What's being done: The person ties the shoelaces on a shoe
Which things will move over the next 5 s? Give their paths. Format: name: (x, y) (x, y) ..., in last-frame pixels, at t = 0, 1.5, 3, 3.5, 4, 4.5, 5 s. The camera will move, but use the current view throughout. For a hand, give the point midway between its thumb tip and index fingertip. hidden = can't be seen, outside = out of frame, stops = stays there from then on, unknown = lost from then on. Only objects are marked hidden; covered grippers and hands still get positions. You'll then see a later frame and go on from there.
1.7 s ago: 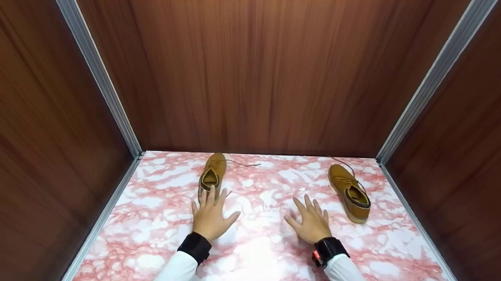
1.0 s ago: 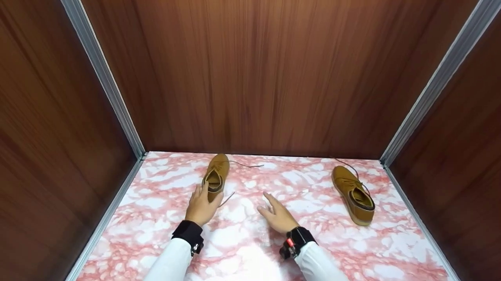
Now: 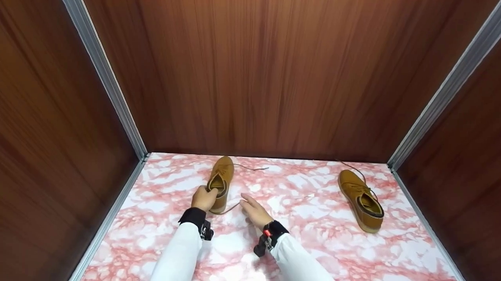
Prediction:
tan suede shoe: (220, 183) (266, 216) (267, 220) stops
brown shoelace: (236, 165) (266, 202) (269, 206) (275, 203) (279, 204) (277, 206) (274, 207)
left hand: (218, 187) (265, 221) (265, 232) (265, 232) (263, 219) (259, 212) (255, 200)
right hand: (245, 195) (280, 216) (273, 205) (279, 202) (287, 194) (290, 195) (290, 196)

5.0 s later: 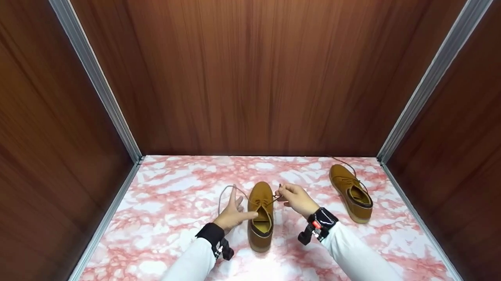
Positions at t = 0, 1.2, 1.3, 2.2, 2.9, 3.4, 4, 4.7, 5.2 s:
left hand: (248, 196) (251, 172) (256, 171) (260, 194) (259, 191) (267, 193) (271, 199) stops
right hand: (282, 190) (297, 177) (299, 176) (305, 177) (302, 173) (299, 171) (295, 167) (275, 163) (296, 168)

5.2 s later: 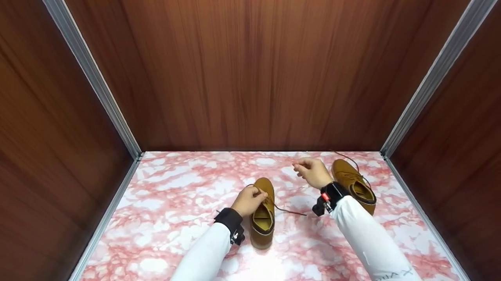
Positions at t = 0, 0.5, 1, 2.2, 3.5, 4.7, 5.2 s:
brown shoelace: (271, 201) (271, 201) (269, 199) (269, 184) (266, 181) (262, 195) (262, 195)
left hand: (269, 194) (269, 191) (268, 188) (262, 183) stops
right hand: (298, 164) (290, 191) (282, 209) (293, 189) (282, 183) (272, 196) (271, 191)

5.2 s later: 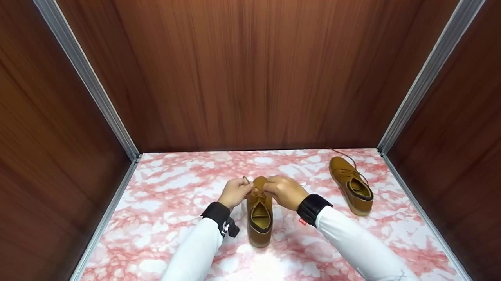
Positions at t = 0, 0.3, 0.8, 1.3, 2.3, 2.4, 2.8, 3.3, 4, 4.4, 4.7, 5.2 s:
right hand: (268, 190) (265, 191) (267, 196) (269, 191) (270, 194) (269, 195) (272, 194) (285, 188) (284, 176) (282, 174) (275, 177) (275, 176)

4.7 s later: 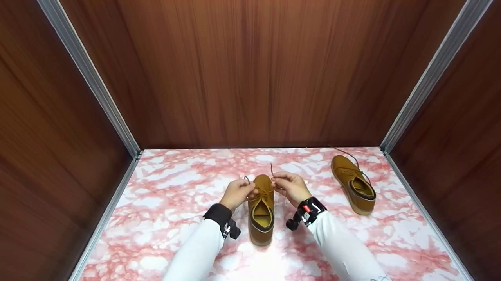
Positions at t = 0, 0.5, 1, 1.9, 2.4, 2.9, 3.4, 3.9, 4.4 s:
left hand: (259, 184) (258, 181) (260, 181) (253, 175) (245, 173) (242, 175) (243, 178) (242, 184) (240, 188)
right hand: (277, 175) (277, 174) (279, 173) (291, 168) (295, 170) (303, 171) (307, 171) (308, 173) (308, 176)

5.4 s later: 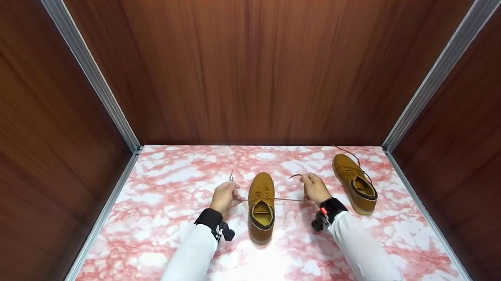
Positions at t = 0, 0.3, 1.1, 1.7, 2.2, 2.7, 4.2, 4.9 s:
brown shoelace: (263, 198) (263, 198) (263, 198) (263, 197) (263, 197) (264, 197) (257, 188) (252, 191)
left hand: (242, 184) (243, 184) (245, 189) (248, 185) (248, 189) (253, 192) stops
right hand: (305, 176) (303, 177) (303, 180) (305, 178) (305, 177) (304, 175) (275, 175) (259, 198)

